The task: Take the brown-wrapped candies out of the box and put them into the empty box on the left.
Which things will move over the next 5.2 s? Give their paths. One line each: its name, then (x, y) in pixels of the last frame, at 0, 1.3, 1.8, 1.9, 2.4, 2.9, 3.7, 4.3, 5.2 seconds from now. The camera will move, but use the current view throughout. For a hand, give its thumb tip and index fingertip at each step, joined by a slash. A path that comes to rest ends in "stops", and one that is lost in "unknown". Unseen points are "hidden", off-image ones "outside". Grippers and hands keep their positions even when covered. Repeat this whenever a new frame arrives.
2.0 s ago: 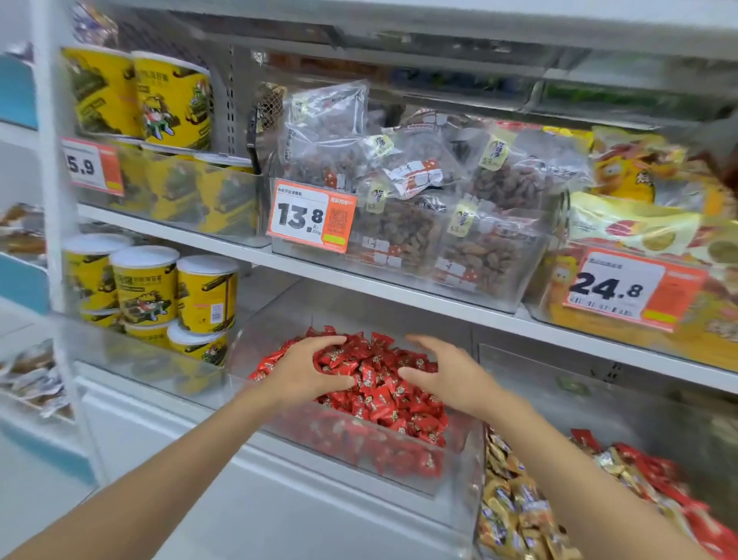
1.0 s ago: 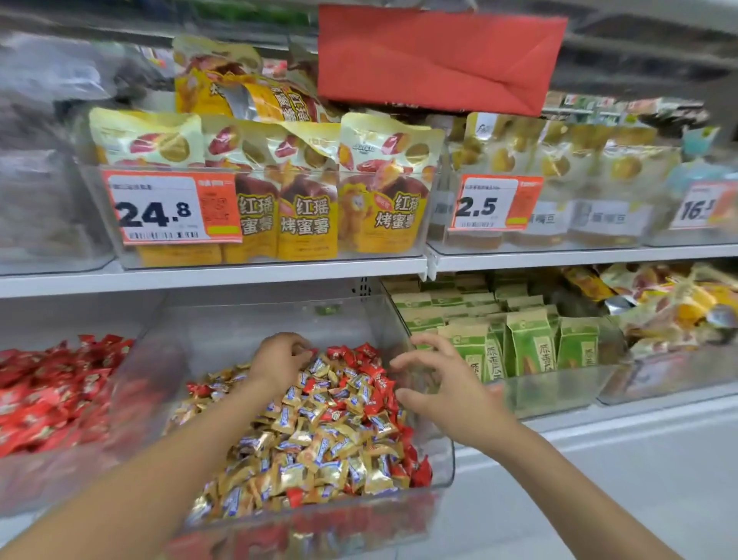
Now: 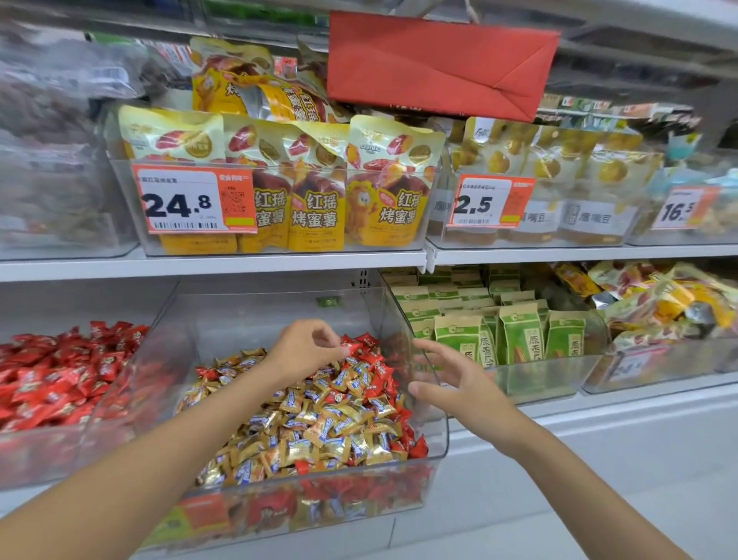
handful of red-wrapped candies: (347, 348) (241, 375) (245, 371) (242, 369) (228, 368) (227, 369) (244, 377) (243, 367) (244, 369)
handful of red-wrapped candies: hidden hidden (310, 390) (314, 387) hidden hidden hidden (321, 365) (314, 361)
left hand: (352, 349)/(338, 354) (273, 369)/(282, 379) (274, 370)/(255, 377) (265, 366)/(257, 364) (247, 356)/(244, 363) (243, 359)/(249, 360) (281, 374)/(281, 368) (263, 369)/(253, 357) (261, 370)/(258, 345)
right hand: (407, 386)/(408, 337) (340, 386)/(330, 375) (285, 398)/(304, 396) (288, 410)/(312, 401) (334, 344)/(322, 346) (303, 365)/(304, 364) (322, 357)/(321, 364) (315, 378)/(320, 365) (302, 372)/(308, 374)

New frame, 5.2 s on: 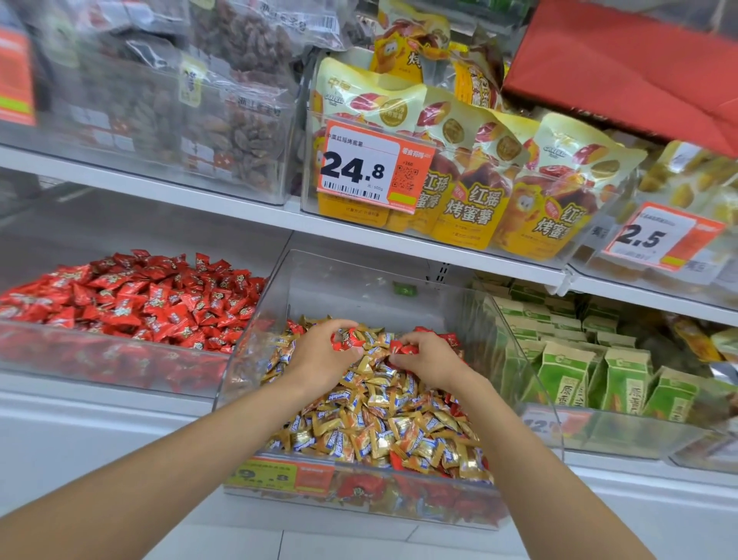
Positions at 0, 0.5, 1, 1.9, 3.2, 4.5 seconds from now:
handful of red-wrapped candies: (345, 339) (350, 338) (414, 345) (478, 389) (134, 278) hidden
handful of red-wrapped candies: (404, 349) (484, 339) (563, 359) (571, 375) (337, 307) hidden
left hand: (363, 345)/(360, 320) (365, 351)/(367, 333) (454, 359)/(440, 361) (496, 406)/(490, 403) (169, 296)/(154, 288) (258, 327)/(271, 296)
right hand: (389, 356)/(396, 360) (478, 341)/(468, 296) (549, 349)/(539, 331) (561, 365)/(554, 347) (314, 317)/(320, 307) (316, 383)/(319, 343)

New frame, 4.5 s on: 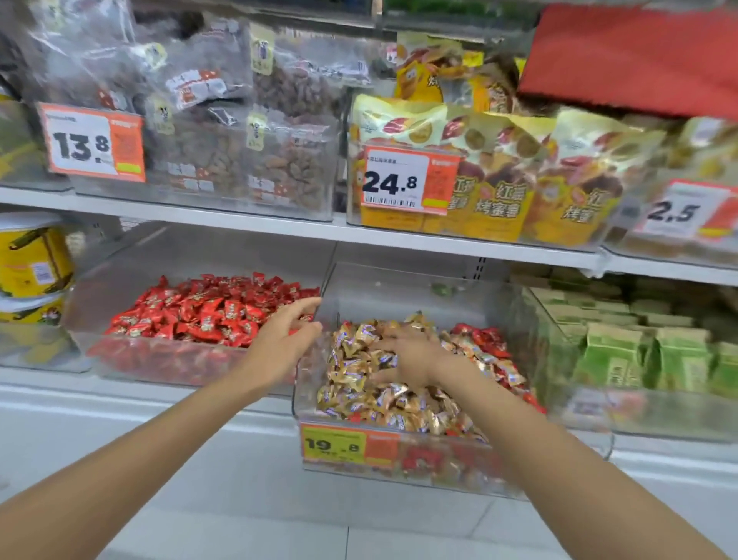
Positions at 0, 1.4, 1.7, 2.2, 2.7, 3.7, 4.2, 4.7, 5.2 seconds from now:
bunch of red-wrapped candies: hidden hidden hidden (500, 312) (548, 324) (550, 333) stops
bunch of red-wrapped candies: hidden hidden hidden hidden hidden (412, 345) (398, 349) (415, 358) (401, 318)
left hand: (320, 326)/(327, 300) (324, 319)/(327, 296) (321, 319)/(327, 296) (370, 328)/(379, 305) (386, 335)/(394, 333) (426, 353)/(416, 348) (415, 368)/(399, 359) (435, 371)/(432, 370) (409, 325)/(406, 336)
right hand: (370, 377)/(369, 343) (394, 361)/(393, 347) (417, 332)/(428, 336) (485, 312)/(483, 323) (529, 324)/(533, 329) (524, 329)/(529, 333) stops

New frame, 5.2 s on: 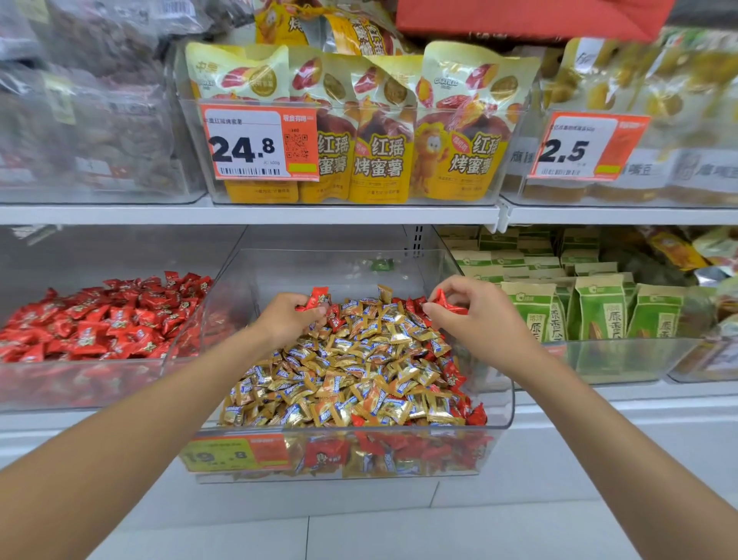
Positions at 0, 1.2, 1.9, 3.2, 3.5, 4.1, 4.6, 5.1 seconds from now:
bunch of red-wrapped candies: (450, 304) (501, 277) (525, 316) (368, 315) (400, 302) (385, 325) (375, 301) (453, 264)
bunch of red-wrapped candies: (315, 301) (355, 289) hidden (312, 309) (310, 308) (310, 309) (305, 307) (327, 303)
left hand: (324, 308)/(324, 320) (372, 298)/(375, 280) (438, 319)/(421, 302) (320, 310)/(328, 298) (324, 295)/(325, 303) (325, 295)/(325, 299) (315, 292)/(319, 294) (358, 303)/(331, 312)
right hand: (422, 301)/(430, 307) (475, 271)/(473, 273) (500, 313)/(496, 318) (357, 317)/(379, 321) (376, 299)/(387, 310) (376, 338)/(380, 328) (359, 292)/(377, 298) (433, 259)/(430, 272)

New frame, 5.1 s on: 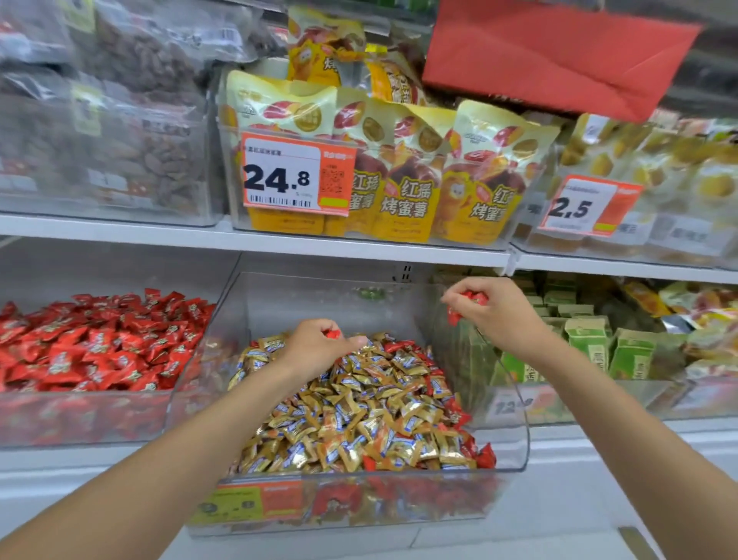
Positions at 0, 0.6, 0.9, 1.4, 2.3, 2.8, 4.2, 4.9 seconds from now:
bunch of red-wrapped candies: (466, 304) (505, 341) (507, 343) (509, 344) (502, 345) (501, 346) (241, 324) hidden
bunch of red-wrapped candies: (333, 335) (386, 337) (383, 333) (411, 353) (421, 360) (376, 329) (66, 322) hidden
left hand: (365, 336)/(337, 345) (403, 342)/(398, 340) (399, 332)/(401, 333) (419, 356)/(425, 356) (442, 380)/(427, 358) (400, 344)/(384, 340) (97, 325)/(90, 334) (21, 338)/(19, 313)
right hand: (446, 297)/(443, 311) (475, 327)/(478, 343) (478, 328)/(483, 346) (480, 329)/(481, 348) (473, 332)/(476, 347) (472, 332)/(477, 349) (202, 324)/(214, 336) (193, 310)/(191, 287)

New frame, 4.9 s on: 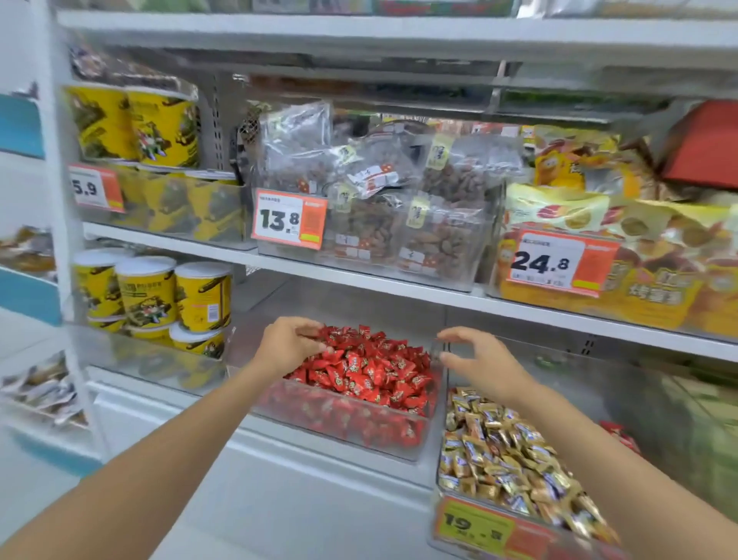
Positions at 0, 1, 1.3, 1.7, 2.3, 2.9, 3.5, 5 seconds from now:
few red-wrapped candies: hidden hidden hidden hidden (661, 517) (554, 421) (525, 451) (534, 433)
few red-wrapped candies: hidden hidden hidden hidden hidden hidden (606, 453) (642, 461)
left hand: (325, 350)/(322, 332) (653, 534)/(643, 505) (650, 482)/(653, 460) (626, 519)/(630, 506) (692, 555)/(667, 536) (568, 420)/(577, 421) (550, 473)/(547, 442) (561, 453)/(555, 455)
right hand: (440, 353)/(434, 334) (729, 513)/(717, 481) (729, 507)/(716, 476) outside/(723, 470) outside (669, 481)/(643, 434) (599, 434)/(599, 432) (643, 475)/(619, 440)

